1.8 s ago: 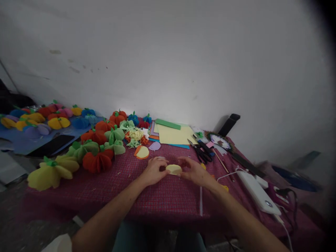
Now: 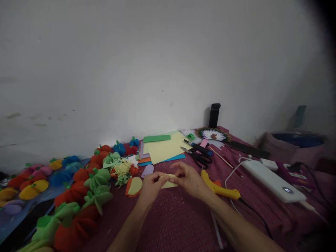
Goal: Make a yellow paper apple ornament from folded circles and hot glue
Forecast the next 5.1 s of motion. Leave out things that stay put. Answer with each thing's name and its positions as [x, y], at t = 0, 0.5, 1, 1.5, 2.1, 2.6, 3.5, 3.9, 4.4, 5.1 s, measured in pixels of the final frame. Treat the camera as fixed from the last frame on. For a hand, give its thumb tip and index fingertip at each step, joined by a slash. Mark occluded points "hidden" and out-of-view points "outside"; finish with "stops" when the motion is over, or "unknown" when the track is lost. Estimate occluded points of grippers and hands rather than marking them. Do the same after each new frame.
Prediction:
yellow folded paper apple ornament: [169, 181] [168, 182] [165, 182] [166, 172] [166, 175] [164, 174] [166, 178] [166, 181] [166, 174] [166, 177]
left hand: [168, 176]/[170, 177] [168, 176]/[167, 179] [166, 175]/[166, 178] [167, 178]/[167, 175] [169, 183]/[170, 185] [168, 181]/[168, 184] [163, 176]/[163, 184] [163, 176]/[166, 175] [165, 178]/[167, 176] [161, 179]/[165, 174]
right hand: [172, 178]/[172, 168] [170, 178]/[170, 169] [170, 183]/[168, 170] [172, 176]/[171, 165] [169, 179]/[170, 166] [170, 177]/[172, 165] [170, 174]/[172, 163] [170, 176]/[172, 166] [171, 173]/[173, 162] [176, 175]/[173, 160]

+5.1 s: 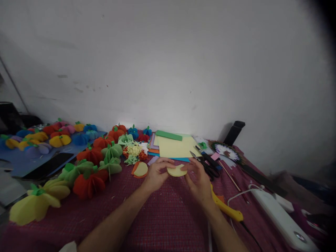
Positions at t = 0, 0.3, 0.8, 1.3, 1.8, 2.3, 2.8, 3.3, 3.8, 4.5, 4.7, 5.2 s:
yellow folded paper apple ornament: [177, 171] [177, 171] [176, 165] [176, 167] [175, 168] [177, 168] [178, 170] [179, 175] [178, 176] stops
left hand: [171, 171]/[177, 168] [173, 172]/[178, 167] [177, 172]/[177, 167] stops
right hand: [186, 173]/[189, 159] [186, 174]/[187, 162] [181, 171]/[185, 160] [179, 174]/[183, 163] [179, 176]/[182, 164] [181, 175]/[183, 164] [183, 172]/[186, 162] [183, 171]/[186, 163] [181, 173]/[184, 163] [180, 174]/[183, 161] [180, 174]/[183, 163] [180, 173]/[183, 165]

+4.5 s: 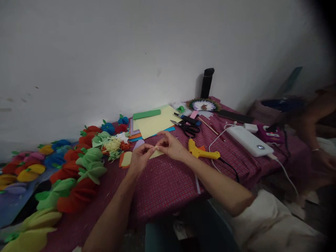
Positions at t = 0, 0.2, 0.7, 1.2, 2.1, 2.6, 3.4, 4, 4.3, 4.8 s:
yellow folded paper apple ornament: [156, 153] [158, 152] [159, 153] [155, 151] [153, 145] [154, 146] [153, 144] [154, 147] [157, 150] [158, 155]

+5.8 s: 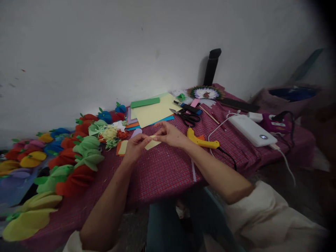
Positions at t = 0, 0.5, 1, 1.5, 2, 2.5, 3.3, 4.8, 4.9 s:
yellow folded paper apple ornament: [153, 143] [150, 141] [147, 132] [146, 133] [146, 137] stops
left hand: [151, 139]/[150, 142] [148, 137]/[148, 140] [147, 138]/[149, 137] [148, 139]/[150, 137] [144, 139]/[145, 132] [142, 139]/[146, 132] [145, 138]/[145, 137] stops
right hand: [154, 139]/[155, 129] [155, 138]/[156, 128] [155, 134]/[157, 123] [155, 134]/[155, 122] [158, 136]/[151, 125] [157, 134]/[153, 123] [154, 136]/[152, 125] [157, 136]/[149, 126] [158, 136]/[149, 127]

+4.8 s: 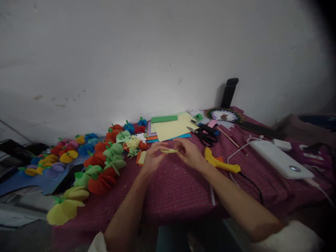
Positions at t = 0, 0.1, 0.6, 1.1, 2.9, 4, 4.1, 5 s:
yellow folded paper apple ornament: [169, 150] [169, 150] [170, 149] [170, 146] [170, 147] [169, 149] [169, 150] [171, 144]
left hand: [168, 153]/[169, 150] [168, 153]/[169, 149] [169, 154]/[169, 145] [166, 150]/[166, 144] unknown

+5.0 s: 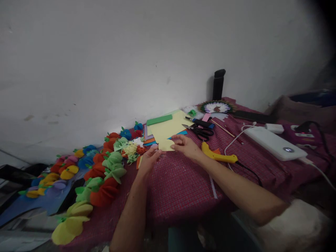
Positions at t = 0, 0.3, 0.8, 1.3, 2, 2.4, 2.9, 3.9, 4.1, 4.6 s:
yellow folded paper apple ornament: [166, 145] [165, 146] [166, 146] [166, 147] [165, 149] [166, 153] [169, 151] stops
left hand: [161, 150]/[162, 146] [163, 152]/[163, 154] [164, 153]/[163, 154] [164, 152]/[164, 151] [159, 148]/[164, 152] [157, 148]/[160, 157] [165, 154]/[165, 149] [167, 155]/[164, 149] [166, 154]/[161, 148] [166, 154]/[162, 151]
right hand: [172, 146]/[172, 138] [172, 145]/[171, 138] [172, 142]/[171, 141] [172, 143]/[171, 141] [171, 147]/[170, 142] [171, 154]/[168, 143] [170, 152]/[169, 144] [172, 144]/[172, 147] [171, 144]/[172, 147] [173, 141]/[173, 146]

